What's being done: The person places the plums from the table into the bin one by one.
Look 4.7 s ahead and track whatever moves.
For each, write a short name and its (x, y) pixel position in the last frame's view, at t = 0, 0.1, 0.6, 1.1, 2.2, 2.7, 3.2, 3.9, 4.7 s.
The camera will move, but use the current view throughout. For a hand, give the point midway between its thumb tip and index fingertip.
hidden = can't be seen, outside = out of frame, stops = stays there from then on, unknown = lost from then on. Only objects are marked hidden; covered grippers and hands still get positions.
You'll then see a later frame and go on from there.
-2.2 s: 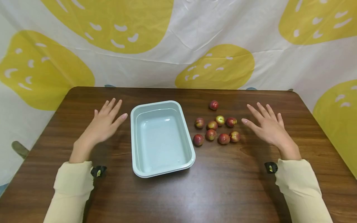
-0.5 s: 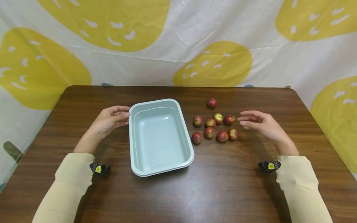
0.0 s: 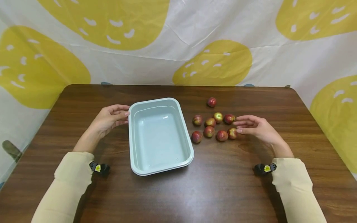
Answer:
red and yellow plum: (233, 133) (233, 133) (233, 133) (233, 133) (234, 130) (234, 122) (230, 116) (223, 112) (209, 105)
right hand: (237, 124) (236, 125) (235, 127) (234, 129) (236, 127) (236, 120) (232, 114) (225, 110) (212, 104)

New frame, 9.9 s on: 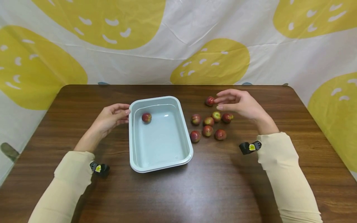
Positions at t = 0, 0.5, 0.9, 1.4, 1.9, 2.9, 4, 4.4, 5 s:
dark red plum: (228, 118) (228, 118) (228, 118) (228, 118) (228, 118) (227, 118) (228, 117) (229, 115) (228, 109)
right hand: (218, 102) (227, 104) (229, 107) (229, 110) (228, 112) (228, 115) (228, 114) (229, 113) (228, 108)

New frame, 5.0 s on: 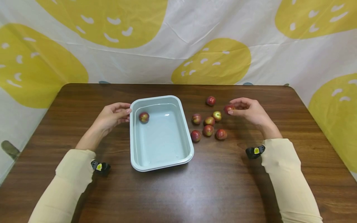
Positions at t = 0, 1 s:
dark red plum: (229, 109) (221, 102)
right hand: (229, 107) (221, 101)

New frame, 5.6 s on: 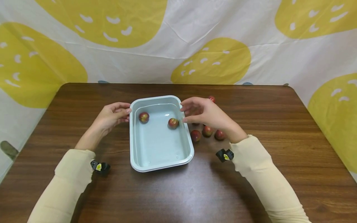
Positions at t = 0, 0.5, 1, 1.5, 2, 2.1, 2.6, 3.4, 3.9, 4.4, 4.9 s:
right hand: (185, 113) (193, 109) (200, 107) (210, 110) (217, 116) (218, 117) (221, 123) (221, 130) stops

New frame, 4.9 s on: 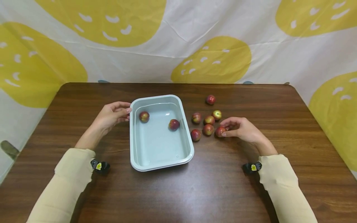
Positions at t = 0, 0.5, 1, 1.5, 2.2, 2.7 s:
red plum: (221, 131) (222, 127) (221, 120) (220, 115) (218, 109) (215, 107)
right hand: (222, 128) (223, 124) (222, 117) (221, 113) (218, 107) (217, 105)

